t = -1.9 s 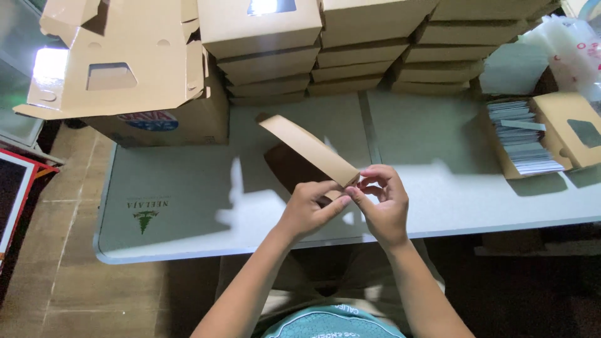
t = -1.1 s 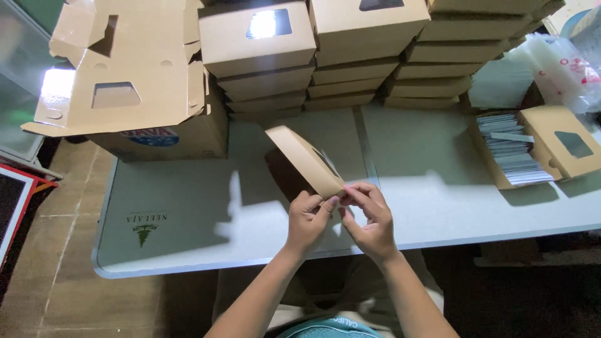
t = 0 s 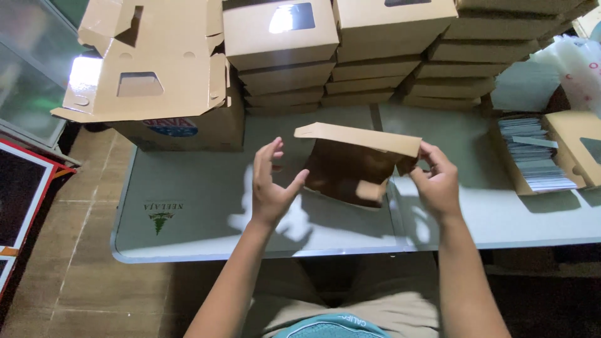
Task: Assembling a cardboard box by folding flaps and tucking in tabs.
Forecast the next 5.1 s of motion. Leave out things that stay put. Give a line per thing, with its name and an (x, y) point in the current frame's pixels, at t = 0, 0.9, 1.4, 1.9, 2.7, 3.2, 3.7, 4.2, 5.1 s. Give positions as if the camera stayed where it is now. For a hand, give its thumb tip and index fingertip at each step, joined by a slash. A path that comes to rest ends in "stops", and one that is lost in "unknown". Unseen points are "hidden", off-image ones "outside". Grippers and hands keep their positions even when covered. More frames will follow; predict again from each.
brown cardboard box with window lid: (355, 163) (361, 173) (356, 170) (360, 165) (375, 173) (376, 175) (381, 175) (382, 176) (388, 184)
left hand: (305, 171)/(278, 140) (315, 177)/(321, 172) (319, 193)/(324, 183) (323, 188)/(326, 185) (328, 188)/(328, 185) (328, 190)/(329, 187) (330, 186)/(331, 188) (329, 187)/(329, 185) (331, 195)/(337, 190)
right hand: (410, 165)/(412, 142) (335, 198)/(335, 194) (342, 195)/(344, 191) (349, 187)/(345, 193) (342, 192)/(345, 191) (350, 199)/(350, 208) (336, 193)/(337, 200) (340, 188)/(338, 192) (346, 189)/(347, 186)

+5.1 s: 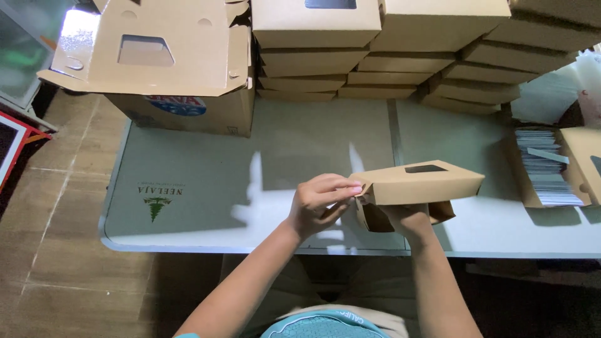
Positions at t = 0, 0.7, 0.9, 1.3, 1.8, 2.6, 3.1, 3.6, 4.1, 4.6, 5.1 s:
brown cardboard box with window lid: (415, 190) (419, 189) (419, 191) (421, 198) (415, 199) (416, 190) (416, 183) (391, 163) (371, 163) (362, 169) (356, 168)
left hand: (354, 197)/(361, 192) (370, 205)/(371, 176) (371, 205)/(376, 184) (362, 201)/(376, 183) (361, 203)/(374, 180) (356, 188)/(371, 175) (347, 189)/(375, 175) (349, 184)/(354, 158) (321, 166)/(316, 142) (326, 171)/(316, 150) (321, 171)/(310, 149)
right hand: (365, 189)/(366, 187) (360, 191)/(363, 202) (360, 193)/(364, 206) (365, 190)/(367, 208) (362, 190)/(363, 211) (353, 201)/(359, 198) (372, 191)/(371, 205) (352, 188)/(356, 189) (377, 216)/(370, 210) (552, 150)/(537, 160) (525, 109)/(538, 81)

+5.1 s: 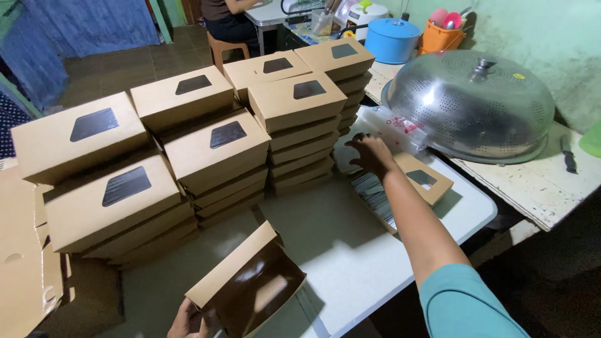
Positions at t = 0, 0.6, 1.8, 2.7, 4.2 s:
white paper liner sheet: (349, 153) (348, 153) (251, 319) (249, 323) (260, 314)
small flat white sachet: (380, 187) (380, 187) (380, 187) (380, 187) (298, 275)
left hand: (211, 308)/(197, 289) (204, 306)/(193, 292) (200, 308)/(193, 286) stops
right hand: (351, 162)/(345, 142) (349, 144)/(351, 141) (234, 306)/(229, 308) (266, 325)/(258, 317) (306, 280)/(298, 282)

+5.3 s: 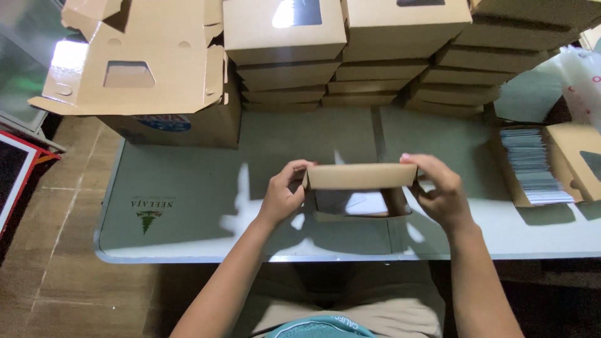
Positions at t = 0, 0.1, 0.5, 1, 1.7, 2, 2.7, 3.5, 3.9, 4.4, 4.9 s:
brown cardboard box with window lid: (360, 189) (360, 190) (357, 203) (349, 209) (359, 205) (358, 200) (357, 193) (354, 195) (360, 194) (359, 191) (357, 190)
left hand: (306, 187)/(313, 164) (305, 195)/(316, 172) (301, 231)/(320, 194) (304, 235)/(314, 201) (319, 223)/(324, 192) (326, 219)/(330, 191) (364, 246)/(373, 205) (306, 200)/(305, 164) (322, 219)/(318, 196) (317, 205)/(321, 180) (315, 214)/(312, 178)
right hand: (401, 179)/(404, 157) (403, 189)/(401, 172) (392, 211)/(398, 197) (380, 230)/(390, 208) (394, 242)/(389, 216) (388, 248)/(383, 218) (369, 242)/(379, 218) (372, 243)/(374, 224) (378, 211)/(392, 207) (369, 207)/(400, 173) (354, 235)/(405, 166)

